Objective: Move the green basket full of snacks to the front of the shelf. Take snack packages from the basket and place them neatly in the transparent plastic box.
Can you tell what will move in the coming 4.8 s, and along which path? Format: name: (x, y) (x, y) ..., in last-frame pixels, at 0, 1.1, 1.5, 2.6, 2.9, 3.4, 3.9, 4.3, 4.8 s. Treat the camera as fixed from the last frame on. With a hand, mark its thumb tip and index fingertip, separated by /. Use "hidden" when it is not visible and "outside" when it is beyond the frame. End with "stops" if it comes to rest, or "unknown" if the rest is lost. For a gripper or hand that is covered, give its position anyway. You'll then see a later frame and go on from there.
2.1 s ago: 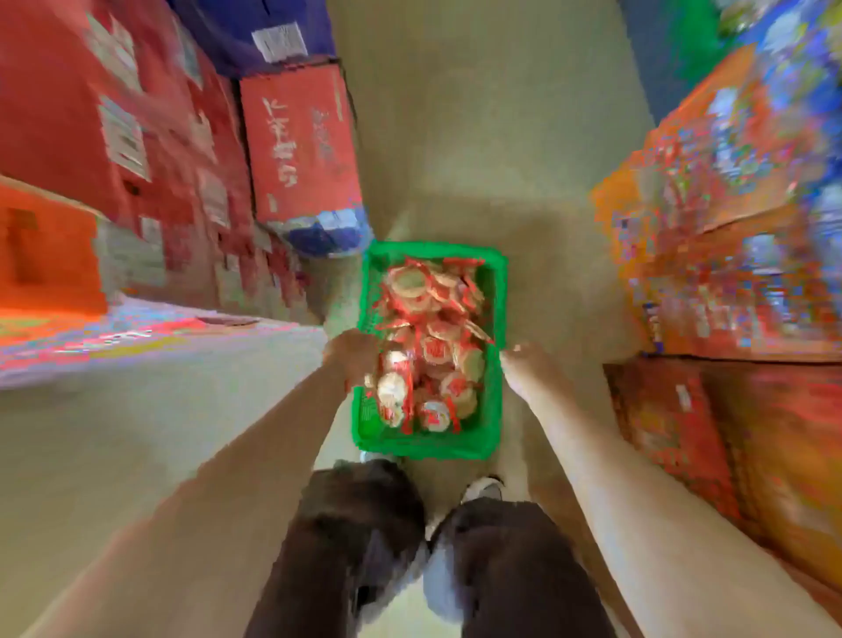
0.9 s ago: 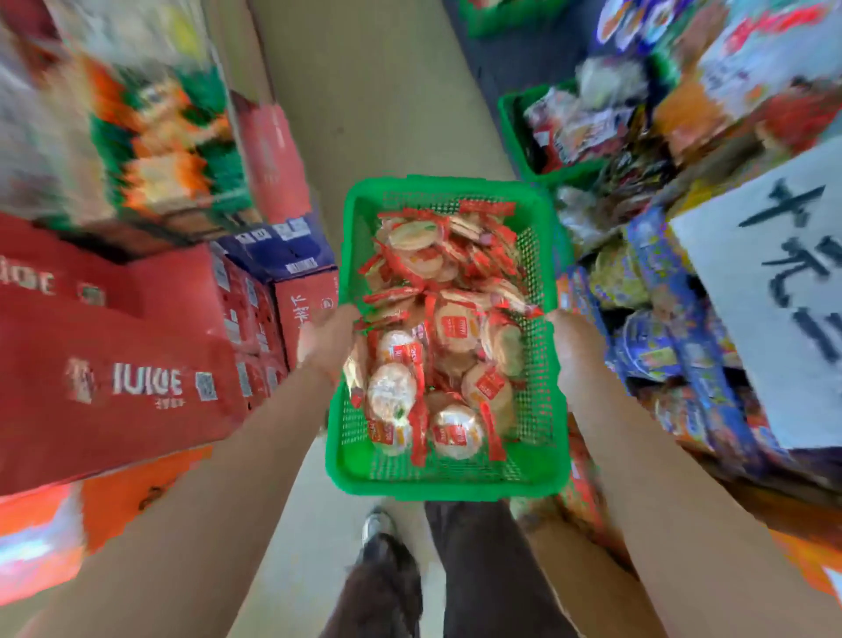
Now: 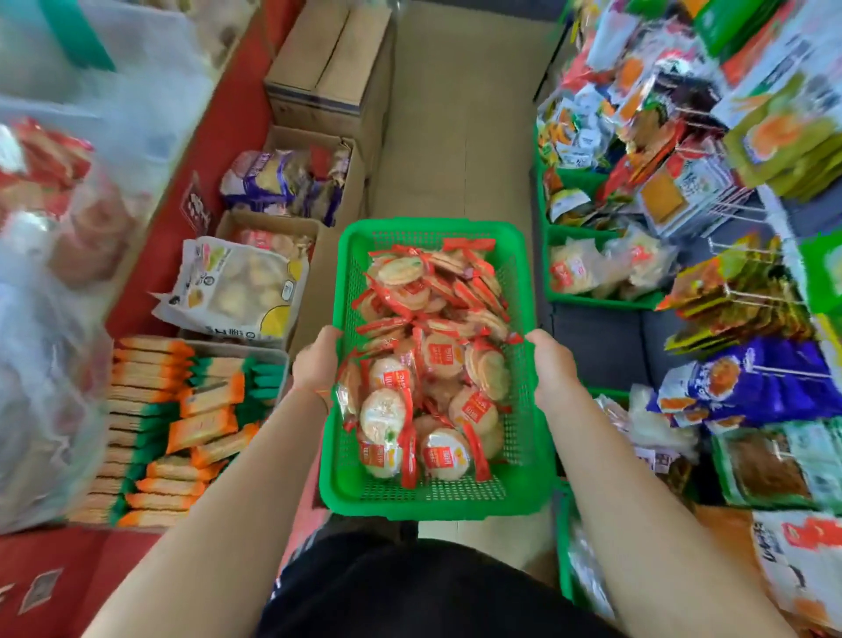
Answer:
green plastic basket: (437, 368) (329, 142) (305, 122) (353, 55) (353, 22) (340, 16) (336, 13) outside (333, 9)
left hand: (338, 330)/(346, 348) (254, 149)/(252, 155) (233, 140)/(243, 151) (301, 48)/(300, 70) (303, 39)/(269, 46) (325, 68)/(320, 72) (317, 64)/(315, 81) (315, 45)/(316, 55) (327, 54)/(305, 48)
right hand: (525, 332)/(529, 346) (367, 104)/(371, 108) (330, 65)/(336, 69) (375, 23)/(380, 30) (397, 24)/(408, 31) (377, 46)/(377, 57) (376, 41)/(382, 59) (363, 21)/(360, 23) (353, 20)/(356, 21)

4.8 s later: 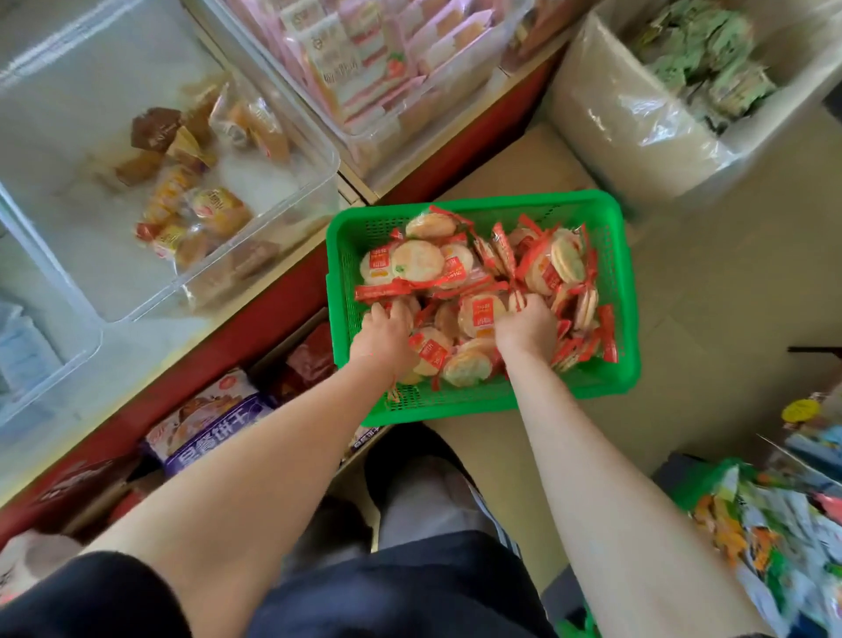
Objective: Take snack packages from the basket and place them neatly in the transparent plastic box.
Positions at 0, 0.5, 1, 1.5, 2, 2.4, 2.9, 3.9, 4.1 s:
red-edged round cracker packet: (399, 312) (387, 304) (252, 325) outside outside outside outside hidden hidden
red-edged round cracker packet: hidden (444, 290) (281, 285) outside outside outside outside outside outside
left hand: (411, 351)/(396, 303) (377, 293)/(380, 295) (255, 314)/(258, 298) outside outside outside outside outside outside
right hand: (508, 308)/(516, 307) (441, 269)/(448, 270) (277, 265)/(273, 264) outside outside outside outside outside outside

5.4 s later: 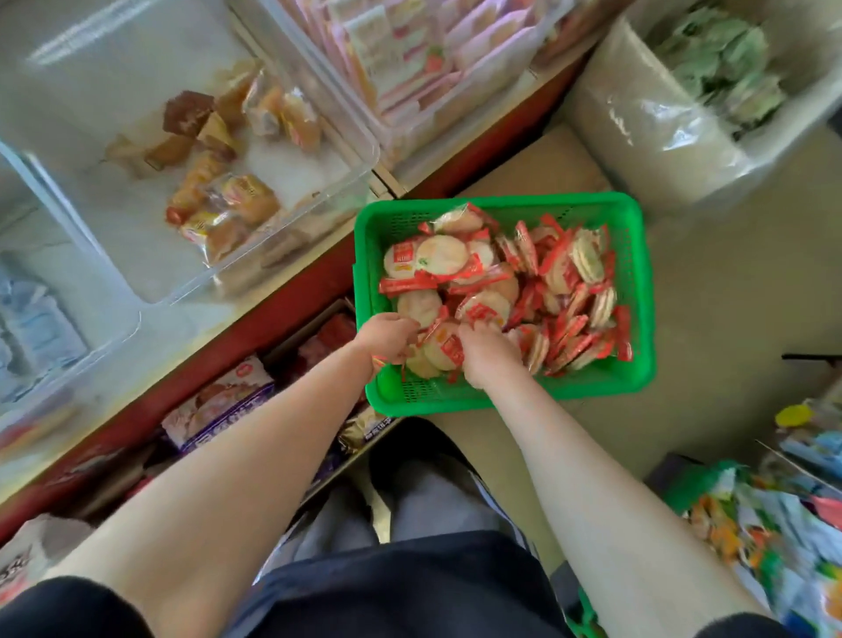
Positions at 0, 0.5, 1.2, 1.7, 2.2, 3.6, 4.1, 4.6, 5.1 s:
red-edged round cracker packet: (441, 346) (441, 323) (247, 335) outside outside outside outside (9, 391) outside
red-edged round cracker packet: hidden (443, 294) (297, 318) outside outside outside outside stops
left hand: (417, 332)/(420, 331) (430, 302)/(423, 291) (225, 328)/(241, 306) outside outside outside outside outside (28, 340)/(58, 339)
right hand: (475, 360)/(464, 325) (439, 283)/(446, 278) (279, 303)/(269, 280) outside outside outside outside outside (90, 286)/(83, 298)

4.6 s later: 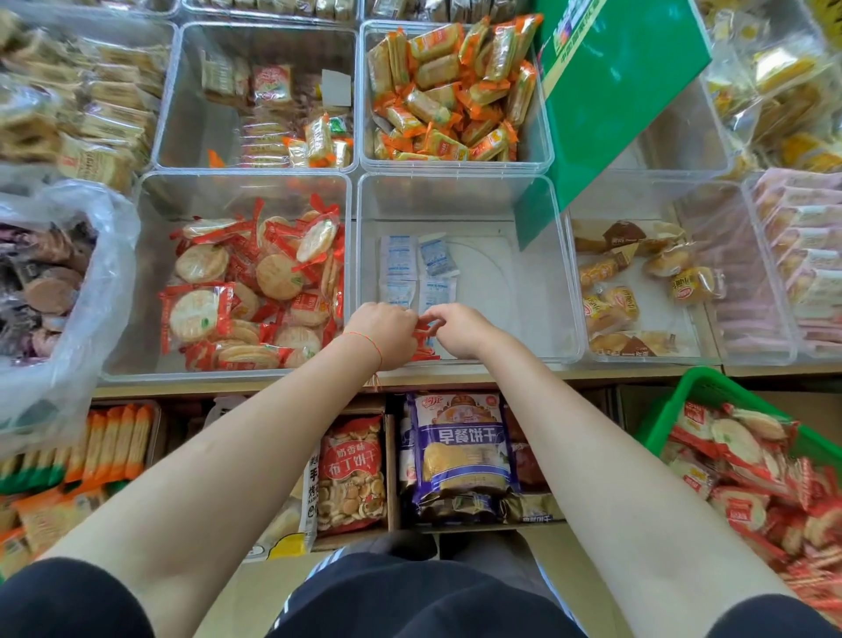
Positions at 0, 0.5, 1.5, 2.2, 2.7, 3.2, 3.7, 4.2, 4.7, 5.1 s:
red-edged round cracker packet: (426, 329) (402, 324) stops
red-edged round cracker packet: hidden (725, 494) (726, 491) (722, 463) (752, 436) (423, 277) (389, 263) (452, 241) (425, 300) (409, 309)
red-edged round cracker packet: hidden hidden (742, 445) (742, 446) (784, 431) (501, 295) (399, 314) hidden hidden hidden
left hand: (413, 330)/(408, 326) (558, 340)/(552, 344) (679, 460)/(660, 442) (690, 453)/(682, 445) (700, 401)/(707, 416) (411, 279)/(392, 275) (396, 274)/(375, 271) (431, 302)/(411, 286) (415, 316)/(411, 284) (417, 317)/(416, 303)
right hand: (442, 327)/(416, 320) (611, 334)/(595, 336) (696, 487)/(703, 491) (734, 469)/(732, 425) (811, 425)/(781, 431) (501, 310)/(502, 285) (405, 305)/(395, 319) (459, 249)/(463, 243) (417, 302)/(408, 301) (487, 300)/(467, 287)

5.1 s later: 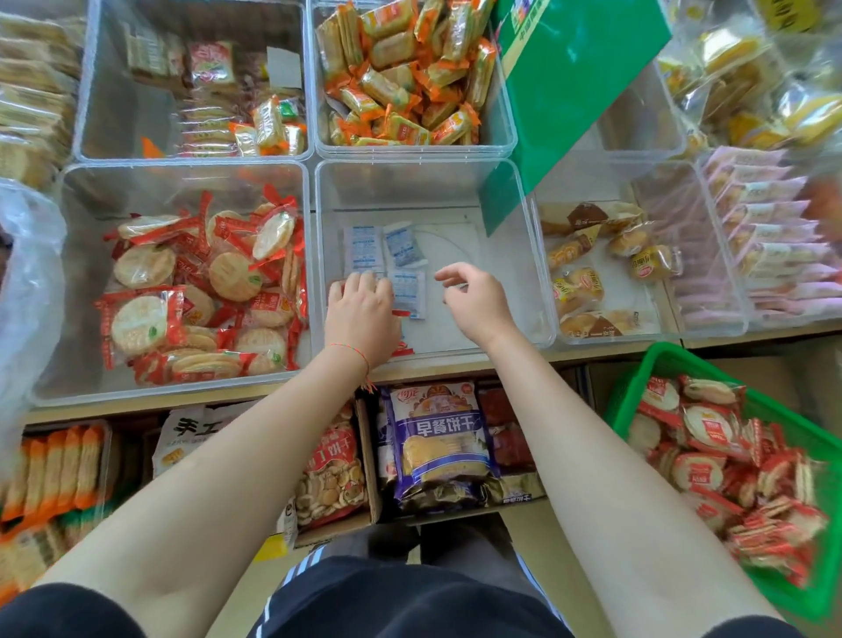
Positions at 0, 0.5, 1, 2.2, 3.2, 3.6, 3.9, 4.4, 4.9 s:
red-edged round cracker packet: hidden hidden (684, 439) (678, 395) (380, 246) (385, 278) (371, 284) (373, 293) (373, 293)
red-edged round cracker packet: hidden hidden (684, 473) (652, 441) (437, 279) (430, 278) (415, 262) (368, 267) (367, 287)
left hand: (386, 312)/(384, 296) (638, 386)/(631, 393) (674, 440)/(667, 448) (689, 385)/(668, 385) (365, 253)/(365, 237) (353, 268)/(365, 263) (350, 280)/(340, 285) (348, 281)/(349, 251) (349, 282)/(353, 263)
right hand: (456, 289)/(436, 277) (672, 414)/(672, 405) (697, 511)/(718, 501) (652, 422)/(649, 421) (439, 271)/(446, 266) (432, 277)/(443, 263) (430, 273)/(426, 257) (370, 268)/(355, 264) (357, 264)/(346, 269)

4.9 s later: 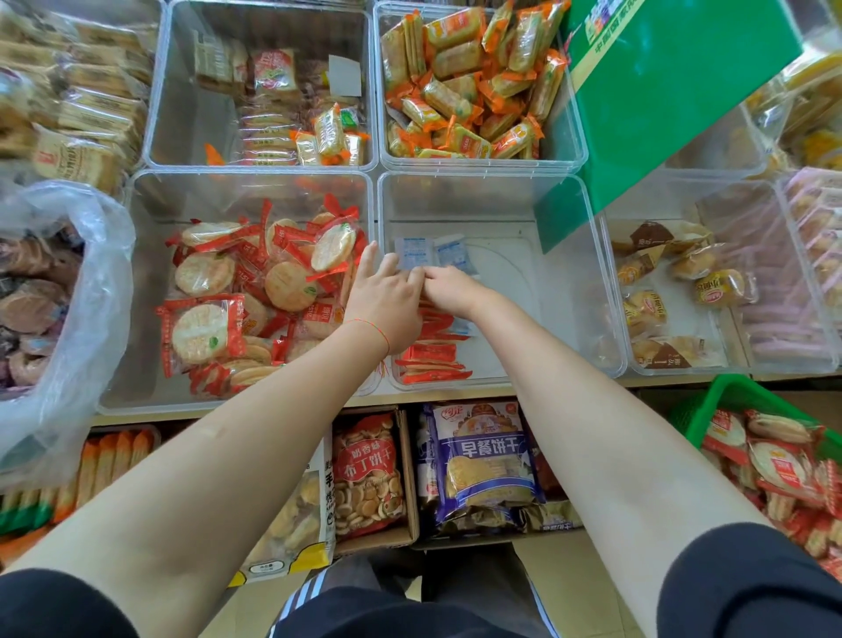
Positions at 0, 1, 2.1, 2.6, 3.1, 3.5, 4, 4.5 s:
red-edged round cracker packet: (426, 303) hidden (506, 309) hidden hidden hidden hidden hidden
red-edged round cracker packet: hidden hidden hidden (702, 464) (701, 467) (734, 466) (714, 438) (712, 448)
left hand: (413, 299)/(415, 278) (450, 295)/(436, 284) (750, 434)/(734, 436) (721, 456)/(711, 450) (715, 454)/(712, 449) (768, 469)/(741, 428) (724, 446)/(735, 429) (739, 437)/(724, 434)
right hand: (417, 278)/(404, 283) (443, 312)/(427, 329) (780, 443)/(771, 440) (718, 471)/(715, 481) (711, 478)/(708, 475) (774, 481)/(758, 477) (774, 461)/(740, 468) (784, 487)/(746, 475)

